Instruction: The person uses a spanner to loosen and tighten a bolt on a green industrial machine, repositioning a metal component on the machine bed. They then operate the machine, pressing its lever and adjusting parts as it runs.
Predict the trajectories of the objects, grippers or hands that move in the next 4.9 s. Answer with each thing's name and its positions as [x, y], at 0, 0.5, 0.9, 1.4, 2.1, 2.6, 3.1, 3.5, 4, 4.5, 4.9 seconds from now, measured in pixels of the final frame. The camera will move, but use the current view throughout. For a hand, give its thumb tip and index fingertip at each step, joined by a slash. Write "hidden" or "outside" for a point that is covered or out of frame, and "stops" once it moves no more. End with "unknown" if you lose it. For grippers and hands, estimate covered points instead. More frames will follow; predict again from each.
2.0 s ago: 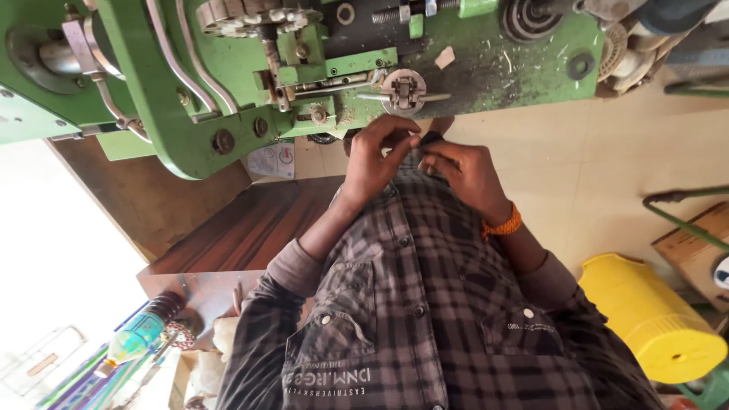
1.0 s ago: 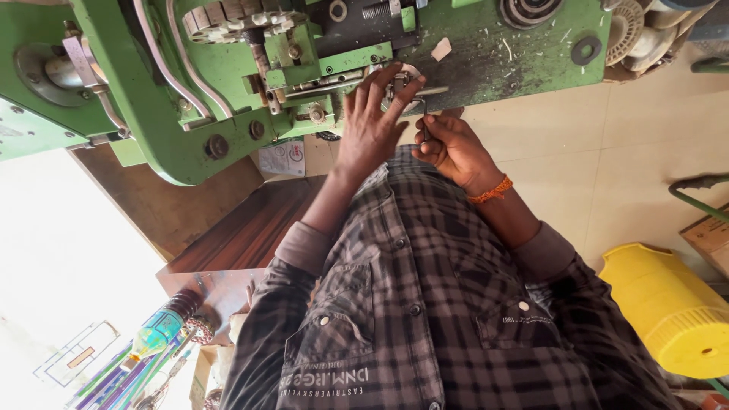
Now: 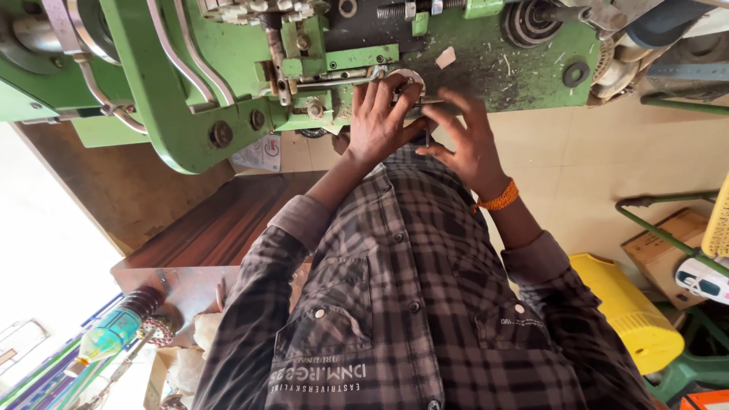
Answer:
L-shaped hex key: [427, 128] [428, 126] [429, 109] [459, 104] [470, 127] [445, 111] [442, 112] [434, 116] [436, 116] [459, 124] [453, 113]
round metal clamp fixture with rod: [404, 92] [405, 97] [406, 96] [408, 87] [420, 88] [410, 92] [407, 97] [409, 95] [410, 96] [415, 98] [420, 99]
left hand: [424, 122]/[417, 87] [403, 114]/[408, 79] [404, 110]/[410, 74] [420, 96]/[424, 65] [425, 116]/[420, 64] [401, 106]/[410, 75] [406, 120]/[410, 79] [408, 117]/[411, 79] [413, 115]/[414, 81] [419, 116]/[423, 81] [421, 116]/[425, 81]
right hand: [416, 153]/[428, 105] [417, 152]/[428, 89] [419, 123]/[431, 85] [446, 91]/[456, 93] [469, 141]/[460, 140] [448, 119]/[445, 121] [439, 118]/[438, 121] [436, 120]/[436, 126] [440, 118]/[439, 127] [460, 117]/[464, 126] [457, 111]/[461, 123]

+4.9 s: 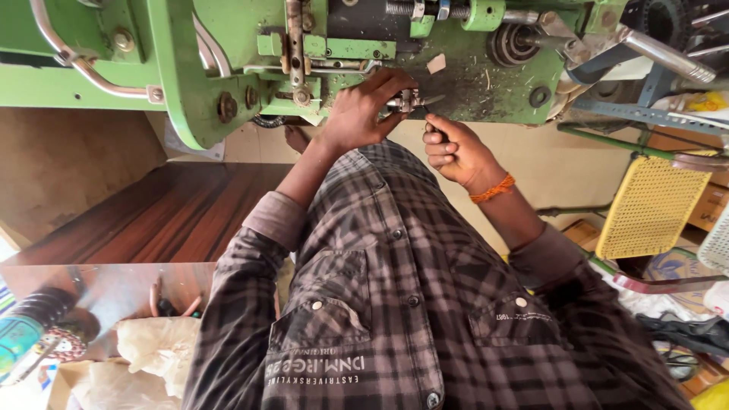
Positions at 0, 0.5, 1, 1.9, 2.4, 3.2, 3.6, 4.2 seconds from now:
L-shaped hex key: [428, 118] [431, 120] [423, 132] [430, 146] [444, 116] [414, 101] [415, 103] [416, 92]
round metal clamp fixture with rod: [406, 100] [408, 100] [406, 111] [395, 99] [394, 101] [389, 108] stops
left hand: [404, 117]/[413, 83] [409, 118]/[412, 83] [408, 125]/[411, 95] [393, 116]/[393, 87] [389, 136]/[412, 82] [396, 133]/[407, 90] [390, 136]/[404, 94] [390, 127]/[402, 89]
right hand: [432, 116]/[435, 129] [431, 117]/[438, 132] [416, 136]/[418, 150] [452, 121]/[440, 117] [452, 115]/[458, 127] [427, 94]/[437, 103] [422, 90]/[433, 110] [436, 88]/[427, 91]

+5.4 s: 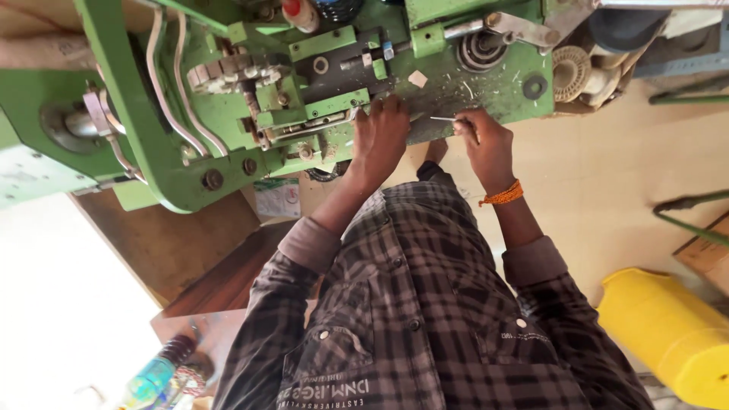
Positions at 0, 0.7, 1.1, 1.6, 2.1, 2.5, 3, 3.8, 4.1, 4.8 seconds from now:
L-shaped hex key: [445, 118] [416, 134] [414, 124] [408, 123] [409, 121] [436, 120] [431, 122] [423, 126] [424, 128] [411, 182]
round metal clamp fixture with rod: [392, 118] [393, 128] [397, 121] [393, 118] [392, 117] [395, 116] [388, 112] [385, 117] [381, 122] [378, 123]
left hand: [403, 126]/[400, 112] [394, 136]/[393, 123] [410, 116]/[405, 102] [395, 137]/[395, 97] [397, 132]/[395, 100] [406, 122]/[402, 99] [396, 114]/[381, 102] [394, 127]/[384, 98] [376, 156]/[372, 124] [392, 184]/[389, 159]
right hand: [459, 121]/[460, 111] [410, 134]/[419, 135] [412, 126]/[414, 120] [416, 131]/[415, 120] [420, 125]/[416, 117] [445, 135]/[438, 124] [398, 125]/[402, 120] [420, 143]/[428, 145] [434, 151]/[436, 151] [414, 175]/[406, 172]

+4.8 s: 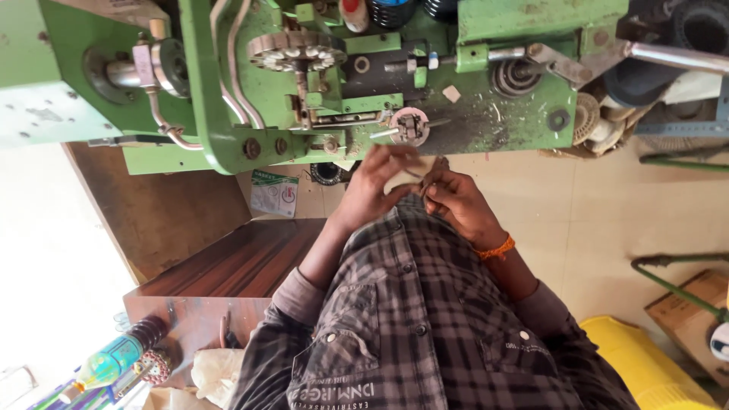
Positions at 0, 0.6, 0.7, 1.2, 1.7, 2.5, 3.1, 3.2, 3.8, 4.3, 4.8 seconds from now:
L-shaped hex key: [426, 191] [473, 161] [462, 156] [454, 139] [446, 122] [444, 140] [469, 125] [469, 121] [468, 105] [441, 165] [424, 155]
round metal clamp fixture with rod: [409, 128] [409, 130] [409, 130] [412, 129] [416, 130] [405, 140] [398, 140] [398, 140] [396, 141] stops
left hand: [412, 189]/[414, 164] [420, 140]/[411, 117] [421, 141]/[410, 117] [417, 141]/[414, 115] [427, 144]/[420, 117] [413, 153]/[408, 125] [406, 152]/[401, 128] [405, 153]/[400, 127] [403, 155]/[401, 130] [400, 157]/[397, 134] [401, 156]/[395, 134]
right hand: [430, 185]/[423, 182] [455, 150]/[458, 144] [443, 148]/[449, 144] [422, 135]/[435, 140] [445, 136]/[452, 117] [431, 142]/[431, 131] [486, 118]/[485, 97] [480, 110]/[479, 100] [484, 110]/[484, 107] [450, 167]/[455, 160] [435, 159]/[438, 154]

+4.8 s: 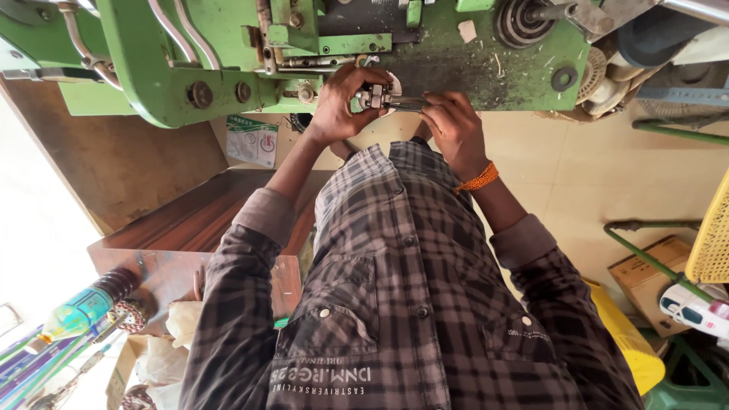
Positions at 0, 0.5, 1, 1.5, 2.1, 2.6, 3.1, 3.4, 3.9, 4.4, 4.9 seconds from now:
L-shaped hex key: [412, 109] [416, 105] [412, 114] [422, 101] [419, 102] [416, 103] [432, 96] [442, 93] [443, 117] [419, 113] [418, 112]
round metal clamp fixture with rod: [378, 96] [379, 97] [382, 95] [388, 101] [385, 102] [382, 100] [393, 98] [400, 97] [385, 95] stops
left hand: [386, 110]/[380, 83] [386, 110]/[383, 83] [385, 123]/[393, 73] [384, 126]/[407, 78] [384, 126]/[410, 71] [383, 128]/[403, 87] [395, 125]/[414, 83] [398, 122]/[418, 83] [384, 120]/[390, 79] stops
right hand: [424, 115]/[428, 109] [427, 112]/[424, 106] [430, 120]/[424, 129] [439, 109]/[438, 99] [438, 106]/[437, 101] [432, 130]/[436, 103] [452, 88]/[448, 106] [462, 78]/[452, 101] [456, 118]/[451, 126] [437, 117]/[434, 117] [434, 111]/[432, 117]

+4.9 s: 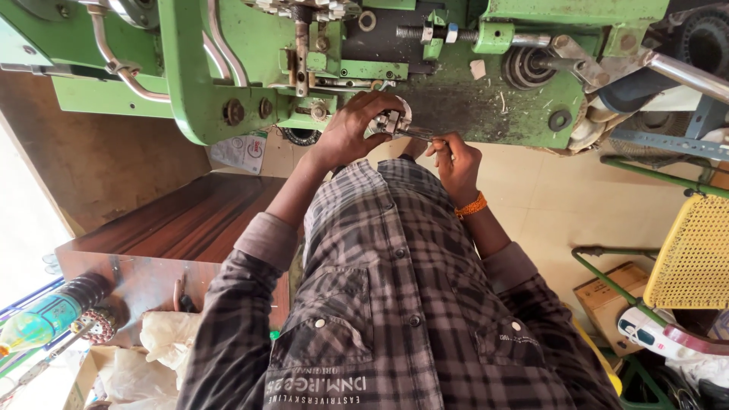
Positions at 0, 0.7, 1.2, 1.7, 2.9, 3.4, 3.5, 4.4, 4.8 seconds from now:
L-shaped hex key: [421, 137] [431, 137] [435, 182] [440, 154] [416, 154] [420, 147] [419, 148] [452, 133] [429, 125]
right hand: [437, 137]/[434, 142] [456, 137]/[447, 134] [434, 175]/[434, 180] [439, 153]/[436, 150] [412, 130]/[402, 139] [409, 160]/[429, 126] [411, 165]/[429, 126] [451, 133]/[457, 127] [433, 127]/[437, 119]

